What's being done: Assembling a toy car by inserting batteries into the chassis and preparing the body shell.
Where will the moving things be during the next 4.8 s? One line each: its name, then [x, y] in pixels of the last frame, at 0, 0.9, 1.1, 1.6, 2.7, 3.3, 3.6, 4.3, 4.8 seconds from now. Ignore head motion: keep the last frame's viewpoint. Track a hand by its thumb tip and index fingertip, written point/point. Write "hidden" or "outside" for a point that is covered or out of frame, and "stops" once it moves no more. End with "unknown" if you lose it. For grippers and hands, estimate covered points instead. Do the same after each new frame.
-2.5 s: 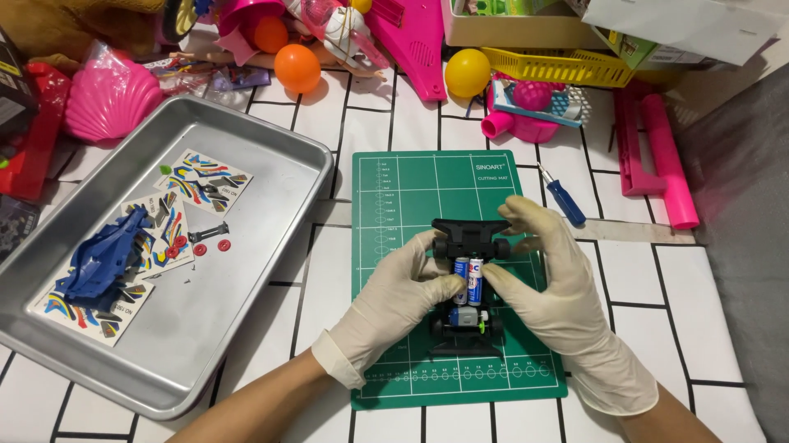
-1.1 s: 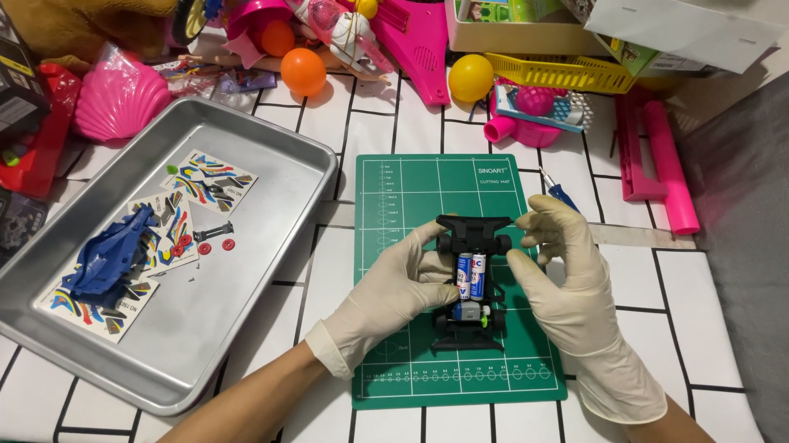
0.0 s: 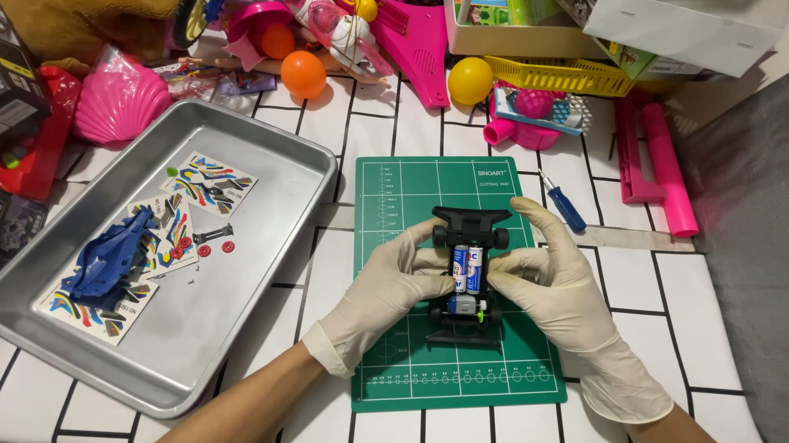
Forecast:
blue and white AA battery: [475, 271] [473, 270] [476, 267] [469, 267] [479, 286] [475, 274] [473, 264] [475, 270] [482, 281]
left hand: [462, 286]/[464, 225] [460, 282]/[464, 232] [461, 280]/[468, 248] [466, 282]/[464, 261] [478, 303]/[480, 278] [472, 290]/[472, 266] [468, 282]/[468, 250] [467, 280]/[470, 253] [463, 275]/[471, 257]
right hand: [489, 273]/[513, 200] [491, 276]/[518, 198] [492, 272]/[525, 194] [486, 279]/[520, 197] [493, 263]/[500, 220] [513, 250]/[514, 209] [483, 274]/[501, 240] [480, 279]/[477, 244] [486, 269]/[490, 250]

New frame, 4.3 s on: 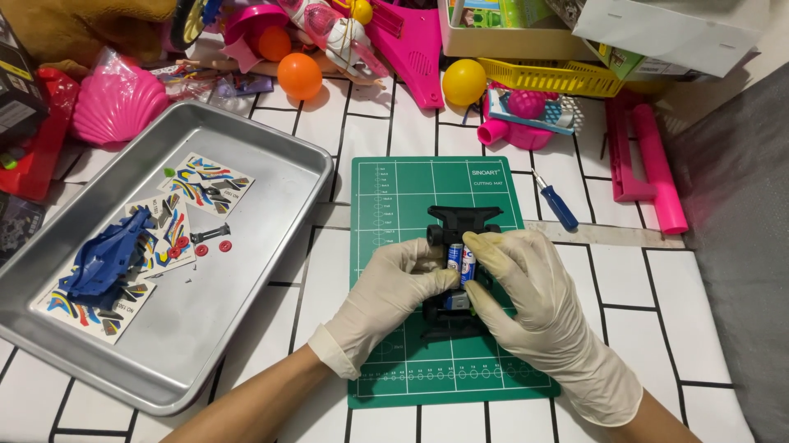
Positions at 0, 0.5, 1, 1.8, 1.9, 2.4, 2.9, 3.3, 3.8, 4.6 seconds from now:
blue and white AA battery: [467, 266] [474, 276] [472, 280] [474, 290] [474, 292] [475, 295] [471, 291] [472, 288] [472, 277] [470, 263]
blue and white AA battery: [454, 263] [454, 265] [457, 265] [466, 273] [467, 276] [468, 285] [463, 283] [462, 284] [460, 277] [458, 268]
left hand: [460, 276]/[464, 250] [456, 272]/[465, 254] [459, 275]/[466, 254] [463, 284]/[468, 260] [465, 288]/[465, 269] [456, 289]/[458, 266] [449, 286]/[442, 271] [451, 293]/[442, 262] [457, 292]/[471, 249] [464, 278]/[474, 241]
right hand: [473, 275]/[469, 240] [478, 264]/[482, 246] [482, 270]/[469, 232] [477, 275]/[473, 262] [474, 279]/[475, 269] [473, 284]/[478, 278] [472, 282]/[475, 279] [472, 282]/[472, 280] [475, 277]/[466, 281] [489, 268]/[483, 252]

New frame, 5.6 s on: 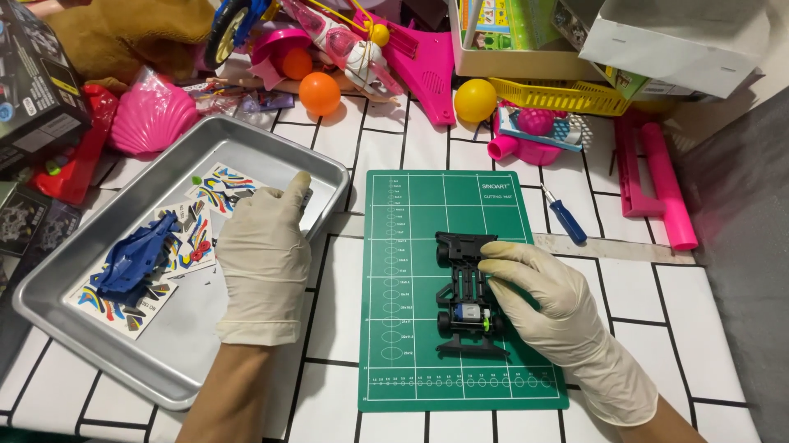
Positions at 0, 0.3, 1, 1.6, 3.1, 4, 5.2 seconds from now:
small black plastic clip: [233, 239] [233, 239] [233, 239] [233, 239] [233, 239] [236, 243] [407, 259]
left hand: [288, 211]/[304, 174] [289, 223]/[305, 191] [291, 223]/[310, 194] [295, 219]/[312, 191] [162, 280]/[153, 235] [213, 253]/[222, 247] [375, 265]/[391, 227]
right hand: [489, 274]/[481, 266] [487, 275]/[478, 268] [482, 278]/[473, 272] [489, 273]/[481, 267] [511, 266]/[502, 257] [514, 266]/[504, 259] [509, 273]/[505, 262]

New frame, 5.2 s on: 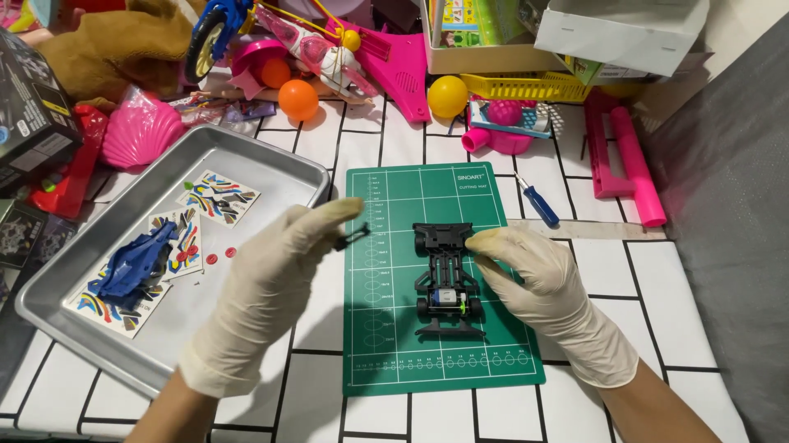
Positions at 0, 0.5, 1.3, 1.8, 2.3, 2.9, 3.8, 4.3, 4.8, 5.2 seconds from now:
small black plastic clip: [353, 236] [439, 257] [440, 262] stops
left hand: [345, 253]/[354, 215] [426, 246]/[434, 214] [430, 270]/[430, 232] [428, 277]/[435, 242] [427, 276]/[436, 246] [427, 275]/[436, 251] stops
right hand: [475, 255]/[470, 245] [450, 263]/[451, 252] [456, 266]/[454, 262] [455, 264]/[453, 262] [459, 265]/[455, 264] [460, 260]/[455, 266] [469, 262]/[456, 263] [480, 260]/[459, 264] stops

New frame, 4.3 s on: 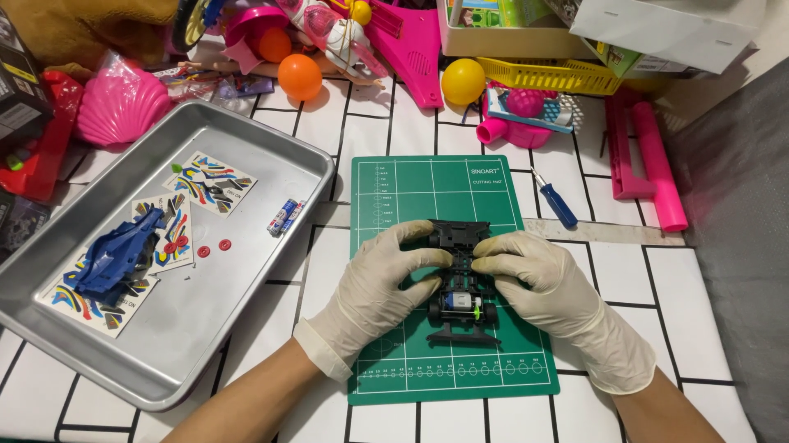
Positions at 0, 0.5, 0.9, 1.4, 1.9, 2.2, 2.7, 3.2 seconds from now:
left hand: [440, 275]/[450, 257] [438, 275]/[451, 256] [441, 276]/[453, 255] [440, 265]/[448, 238] [433, 262]/[440, 246] [335, 249]/[338, 225] [154, 252]/[114, 206] [156, 252]/[131, 216]
right hand: [496, 263]/[474, 267] [494, 264]/[472, 268] [494, 265]/[470, 269] [500, 252]/[486, 249] stops

